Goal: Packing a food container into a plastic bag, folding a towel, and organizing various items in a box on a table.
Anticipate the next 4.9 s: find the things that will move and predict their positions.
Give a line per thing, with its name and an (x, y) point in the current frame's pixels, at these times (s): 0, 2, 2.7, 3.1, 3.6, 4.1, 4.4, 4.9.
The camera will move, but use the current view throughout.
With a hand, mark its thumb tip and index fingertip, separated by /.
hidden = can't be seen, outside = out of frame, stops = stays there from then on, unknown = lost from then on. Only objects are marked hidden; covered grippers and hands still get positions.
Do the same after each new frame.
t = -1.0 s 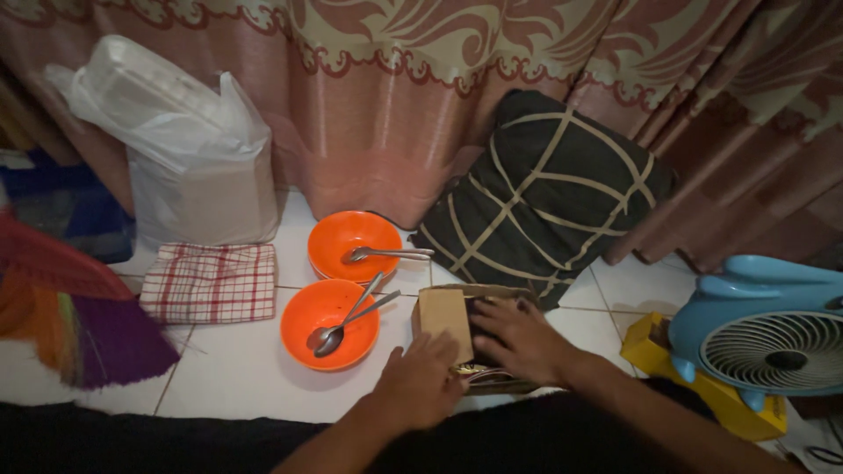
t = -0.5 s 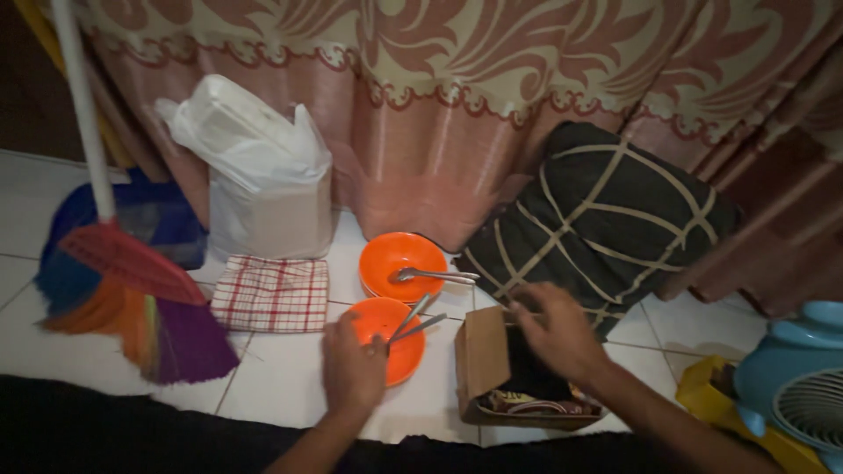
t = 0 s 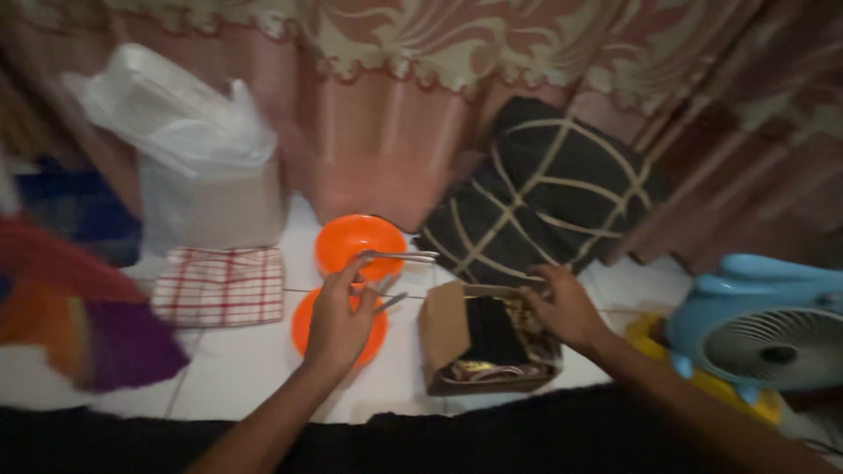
brown cardboard box filled with items: (490, 341) outside outside outside outside outside outside outside
left hand: (371, 289)/(366, 258) outside outside outside outside outside outside outside
right hand: (524, 290)/(532, 272) outside unknown

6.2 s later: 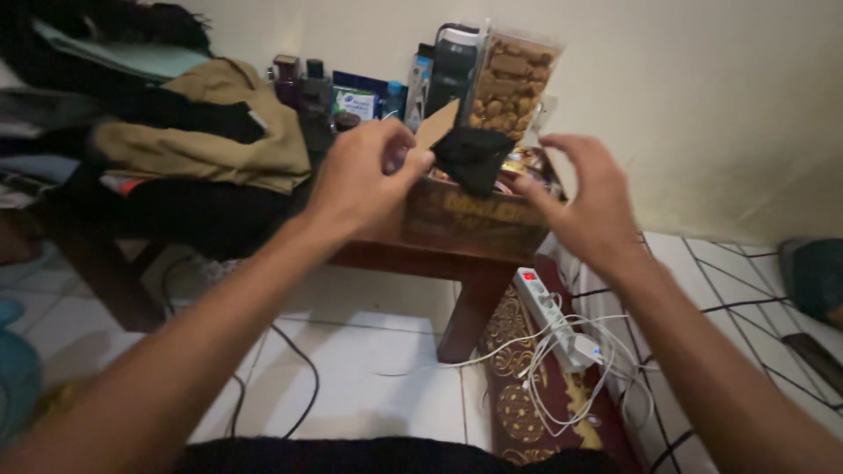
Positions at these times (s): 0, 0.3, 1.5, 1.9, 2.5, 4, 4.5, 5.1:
brown cardboard box filled with items: (477, 191) (481, 174) stops
black power cord with plug: (300, 355) (300, 355) (300, 355) (300, 355) (216, 371) (234, 231) (209, 281) (360, 205)
left hand: (432, 169)/(411, 137) (380, 182)/(374, 194) (264, 212)/(272, 218) (303, 374)/(305, 362) (316, 468)/(293, 440) (261, 182)/(262, 181) (243, 242)/(235, 254) (384, 208)/(390, 227)
right hand: (518, 190)/(547, 141) (504, 152)/(506, 145) (357, 206)/(370, 207) (392, 333)/(400, 332) (326, 409)/(326, 383) (342, 252)/(339, 268) (417, 246)/(425, 270) (460, 185)/(435, 206)

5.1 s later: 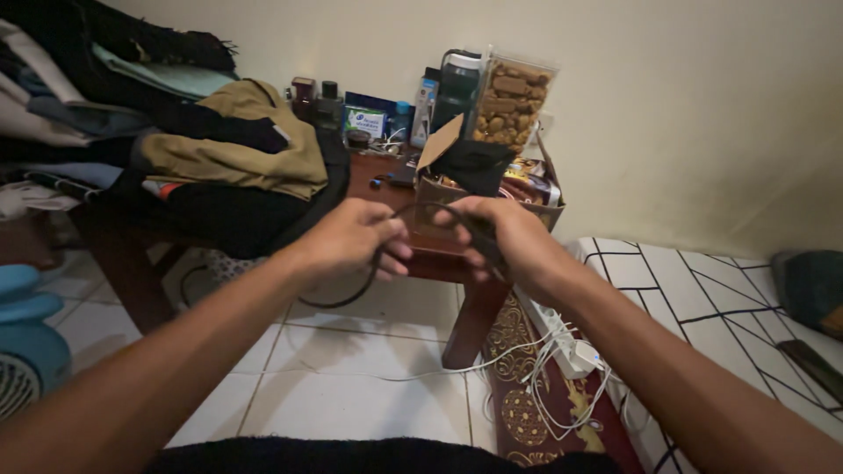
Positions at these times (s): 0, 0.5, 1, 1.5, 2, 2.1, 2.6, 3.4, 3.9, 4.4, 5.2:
black power cord with plug: (395, 224) (382, 207) (389, 226) (386, 198) (413, 192) (417, 201) (416, 226) (421, 218) (406, 204) (404, 210) (370, 232)
left hand: (402, 225)/(408, 242) (373, 194)/(384, 214) (397, 178)/(412, 204) (391, 175)/(406, 187) (426, 223)/(422, 193) (434, 228)/(432, 187) (435, 248)/(439, 210) (386, 217)/(369, 229) (388, 231)/(392, 233) (407, 208)/(399, 242) (370, 231)/(365, 252)
right hand: (473, 205)/(451, 223) (423, 222)/(418, 215) (412, 238)/(406, 201) (429, 229)/(420, 198) (446, 217)/(439, 189) (439, 223)/(420, 193) (449, 225)/(438, 222) (452, 239)/(442, 213) (419, 211)/(409, 211) (409, 227)/(405, 231) (378, 219)/(377, 211)

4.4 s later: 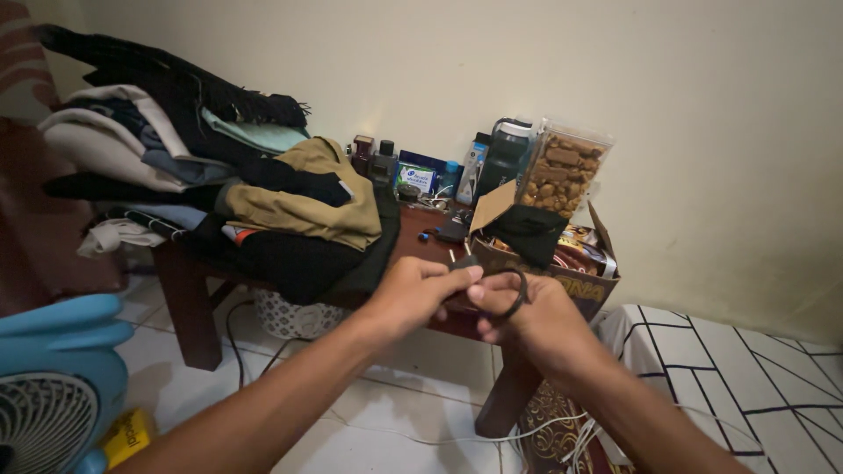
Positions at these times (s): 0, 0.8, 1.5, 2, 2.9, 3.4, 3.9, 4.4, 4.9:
black power cord with plug: (482, 279) (448, 297) (445, 261) (454, 291) (445, 314) (449, 239) (415, 328) (447, 270) (399, 352)
left hand: (474, 271)/(461, 302) (437, 290)/(429, 310) (423, 274)/(431, 273) (374, 320)/(396, 316) (398, 297)/(422, 295) (407, 314)/(410, 295) (398, 292)/(409, 287) (384, 322)/(394, 316) (364, 291)/(385, 279)
right hand: (476, 291)/(470, 293) (451, 282)/(447, 273) (462, 256)/(444, 259) (497, 239)/(513, 207) (472, 314)/(467, 283) (467, 246)/(458, 242) (436, 335)/(442, 347) (435, 285)/(443, 293) (421, 347)/(424, 357)

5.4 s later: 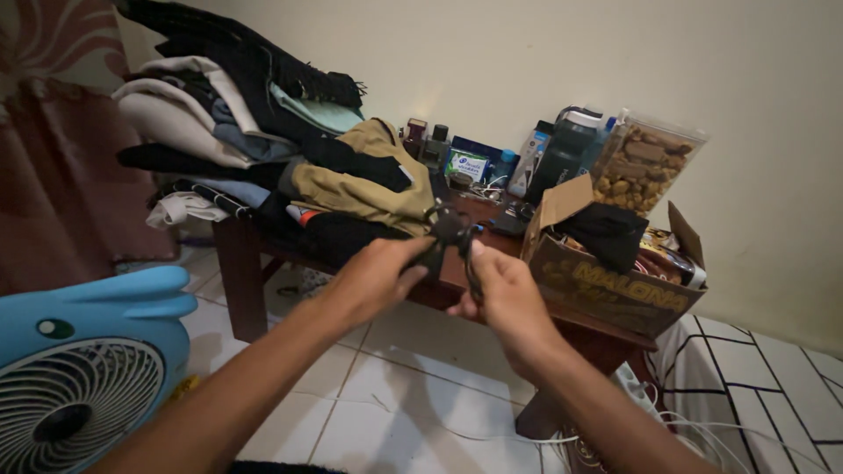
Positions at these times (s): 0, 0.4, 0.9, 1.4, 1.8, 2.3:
black power cord with plug: (453, 237) (449, 245) (458, 224) (473, 251) (477, 234) (458, 254)
left hand: (425, 268)/(439, 236) (416, 274)/(418, 267) (440, 245)/(430, 241) (464, 229)/(441, 226) (470, 263)/(449, 242) (442, 249)/(442, 230)
right hand: (476, 245)/(462, 273) (474, 248)/(482, 247) (473, 228)/(479, 229) (494, 249)/(507, 234) (483, 305)/(496, 262) (489, 310)/(500, 262)

